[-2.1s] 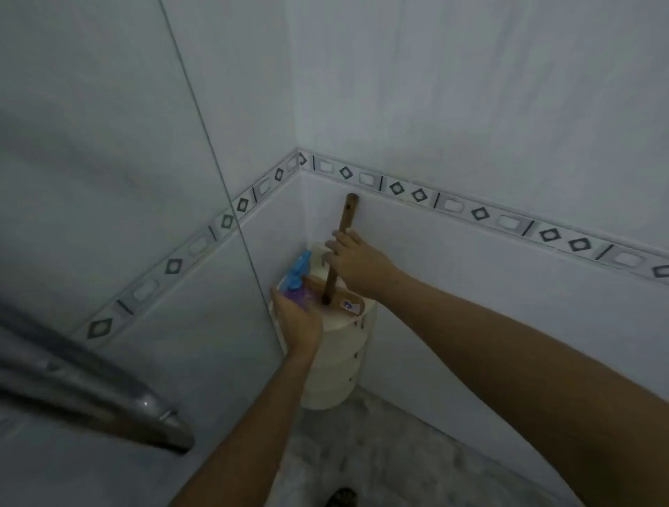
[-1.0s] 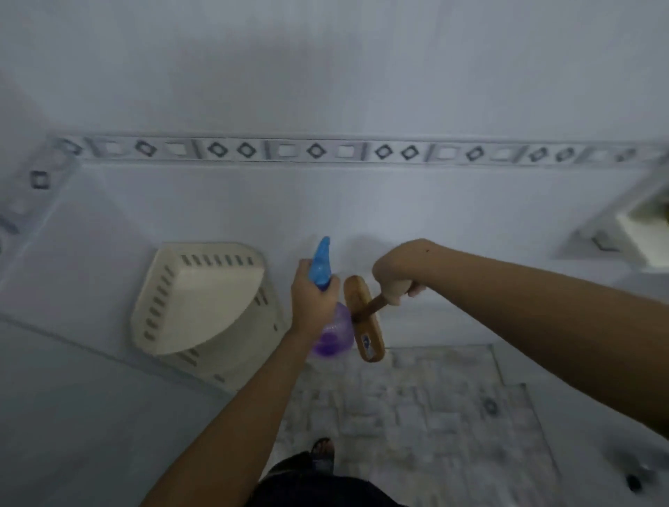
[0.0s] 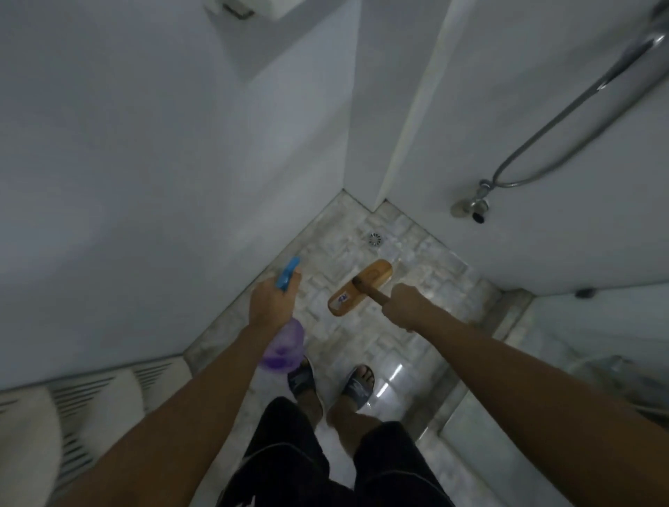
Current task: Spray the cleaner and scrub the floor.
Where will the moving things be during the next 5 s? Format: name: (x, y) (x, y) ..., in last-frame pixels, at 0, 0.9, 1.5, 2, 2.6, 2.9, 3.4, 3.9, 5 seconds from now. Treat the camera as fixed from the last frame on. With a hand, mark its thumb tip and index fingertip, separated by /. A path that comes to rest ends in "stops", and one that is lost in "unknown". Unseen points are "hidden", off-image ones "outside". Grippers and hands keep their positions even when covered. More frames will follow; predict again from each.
purple spray bottle with blue nozzle: (283, 328) (270, 307) (264, 301) (262, 299) (262, 302) (264, 299) (272, 292) (289, 282) (275, 260)
wooden scrub brush with handle: (370, 292) (314, 282) (293, 267) (297, 269) (309, 264) (293, 274) (321, 266) (345, 278) (326, 243)
left hand: (297, 271)/(292, 298) (279, 273)/(274, 287) (267, 266)/(265, 279) (261, 262)/(263, 274) (264, 263)/(266, 275) (268, 262)/(268, 274) (282, 260)/(278, 271) (310, 260)/(302, 268) (292, 238)/(285, 246)
right hand: (387, 305)/(392, 304) (322, 289)/(325, 289) (300, 275)/(301, 277) (305, 278)/(307, 280) (314, 271)/(318, 276) (301, 284)/(304, 288) (324, 273)/(328, 279) (346, 285)/(349, 292) (328, 250)/(332, 255)

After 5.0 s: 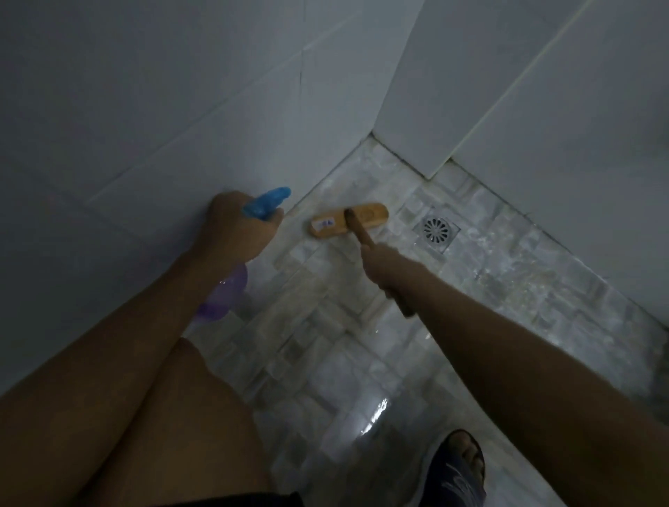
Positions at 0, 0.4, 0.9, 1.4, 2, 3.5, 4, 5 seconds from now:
purple spray bottle with blue nozzle: (232, 270) (244, 262) (215, 289) (276, 284) (269, 243) (271, 224) (274, 226) (267, 266)
wooden scrub brush with handle: (359, 229) (350, 245) (331, 221) (371, 261) (399, 236) (387, 169) (420, 199) (379, 163)
left hand: (281, 208)/(260, 231) (281, 203)/(265, 228) (238, 230)/(226, 254) (333, 223)/(304, 238) (304, 143)/(285, 191) (297, 126)/(277, 173) (298, 127)/(280, 171) (304, 170)/(287, 195)
right hand: (365, 245)/(370, 259) (364, 270)/(362, 278) (344, 246)/(344, 252) (377, 279)/(383, 296) (404, 251)/(408, 269) (399, 182)/(416, 194) (439, 211)/(452, 218) (386, 172)/(399, 185)

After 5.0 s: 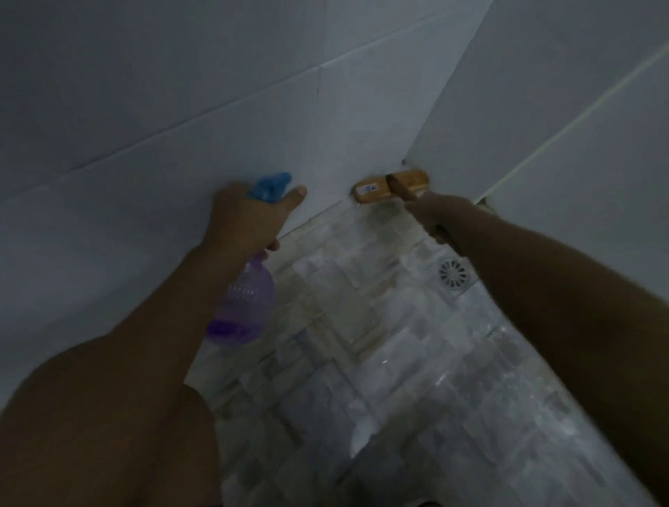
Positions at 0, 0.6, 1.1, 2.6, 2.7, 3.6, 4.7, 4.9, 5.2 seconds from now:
purple spray bottle with blue nozzle: (248, 275) (149, 342) (129, 322) (145, 313) (159, 319) (297, 338) (331, 318) (339, 317) (358, 316)
wooden scrub brush with handle: (400, 191) (354, 253) (326, 308) hidden (270, 327) (388, 418) (439, 374) (481, 320) (447, 369)
left hand: (305, 184)/(286, 206) (243, 276)/(226, 262) (208, 244)/(183, 261) (214, 246)/(196, 255) (232, 253)/(213, 261) (379, 314)/(353, 309) (412, 286)/(366, 290) (426, 290)/(382, 286) (435, 290)/(397, 294)
right hand: (406, 202)/(418, 218) (359, 271)/(370, 286) (337, 335)/(350, 348) unknown

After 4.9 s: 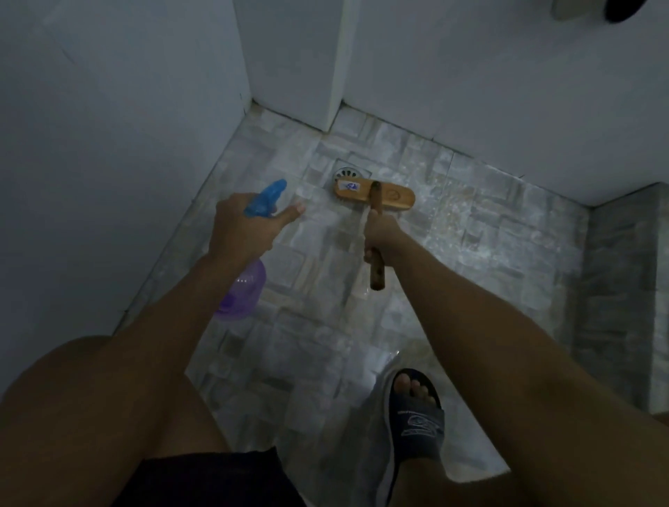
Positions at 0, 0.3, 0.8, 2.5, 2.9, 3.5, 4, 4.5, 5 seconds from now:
purple spray bottle with blue nozzle: (247, 264) (265, 255) (268, 211) (257, 207) (256, 206) (256, 206) (264, 204) (348, 254) (361, 248)
wooden scrub brush with handle: (376, 204) (369, 258) (397, 163) (357, 146) (360, 135) (341, 195) (340, 191) (444, 275) (445, 282)
left hand: (303, 200)/(272, 219) (316, 197)/(287, 218) (280, 163)/(272, 188) (269, 158)/(263, 180) (264, 160)/(259, 180) (260, 160)/(257, 179) (278, 156)/(270, 179) (393, 219)/(372, 234) (401, 210)/(383, 227)
right hand: (372, 219)/(361, 231) (366, 268)/(360, 295) (395, 178)/(386, 188) (355, 158)/(344, 162) (351, 150)/(341, 153) (339, 214)/(339, 233) (337, 211)/(339, 221) (443, 286)/(432, 310) (443, 291)/(432, 311)

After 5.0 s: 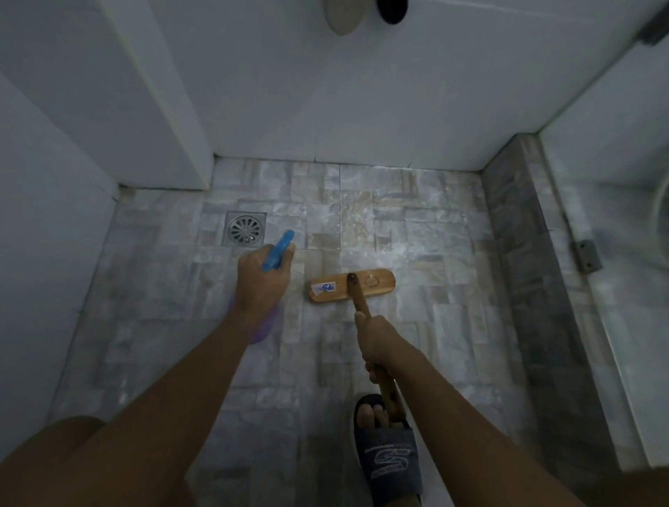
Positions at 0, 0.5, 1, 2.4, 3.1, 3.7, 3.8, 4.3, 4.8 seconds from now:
purple spray bottle with blue nozzle: (261, 299) (237, 278) (225, 277) (224, 277) (257, 281) (317, 263) (328, 257) (358, 265) (307, 237)
wooden scrub brush with handle: (359, 299) (328, 183) (315, 217) (307, 176) (389, 275) (428, 280) (434, 282) (433, 280) (403, 212)
left hand: (288, 247)/(278, 270) (252, 227)/(247, 246) (237, 229)/(237, 244) (235, 228)/(234, 247) (312, 247)/(290, 266) (373, 233)/(355, 243) (385, 228)/(364, 244) (408, 218)/(385, 243) (335, 196)/(324, 214)
right hand: (358, 310)/(358, 331) (337, 215)/(330, 225) (325, 248)/(324, 251) (320, 202)/(313, 202) (390, 287)/(393, 298) (428, 290)/(433, 305) (432, 290)/(437, 305) (432, 289)/(437, 304) (404, 226)/(402, 239)

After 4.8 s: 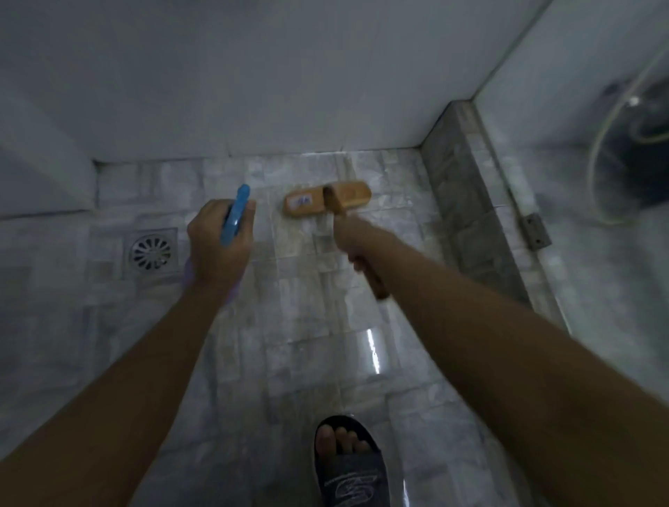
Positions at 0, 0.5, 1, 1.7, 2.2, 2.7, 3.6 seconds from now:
purple spray bottle with blue nozzle: (219, 259) (218, 259) (219, 260) (295, 265) (321, 243) (323, 237) (265, 214)
wooden scrub brush with handle: (337, 208) (357, 275) (356, 275) (417, 253) (414, 244) (416, 258) (402, 212)
left hand: (247, 203)/(238, 226) (248, 198)/(237, 221) (287, 230)/(265, 244) (333, 230)/(317, 230) (360, 205)/(343, 215) (376, 200)/(355, 220) (271, 156)/(270, 176)
right hand: (340, 225)/(340, 239) (357, 285)/(368, 306) (362, 302)/(365, 307) (433, 271)/(427, 276) (429, 273)/(426, 280) (428, 274)/(419, 281) (404, 220)/(407, 244)

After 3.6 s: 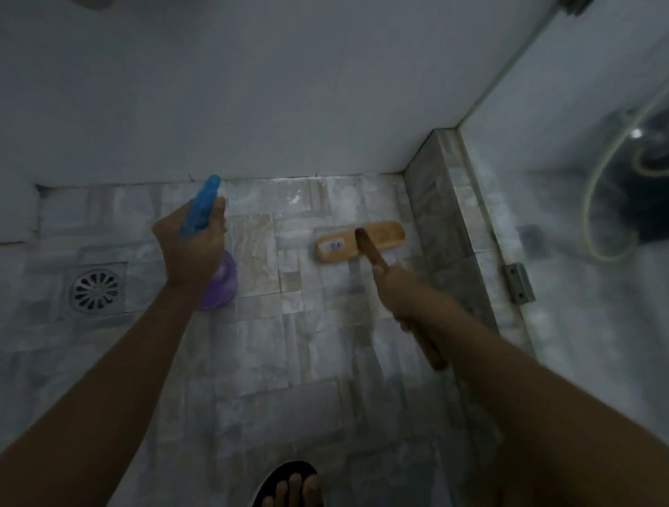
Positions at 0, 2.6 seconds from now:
purple spray bottle with blue nozzle: (211, 260) (106, 297)
wooden scrub brush with handle: (372, 253) (248, 194)
left hand: (218, 197)/(220, 216) (101, 228)/(107, 255)
right hand: (373, 264)/(377, 288) (258, 219)/(252, 224)

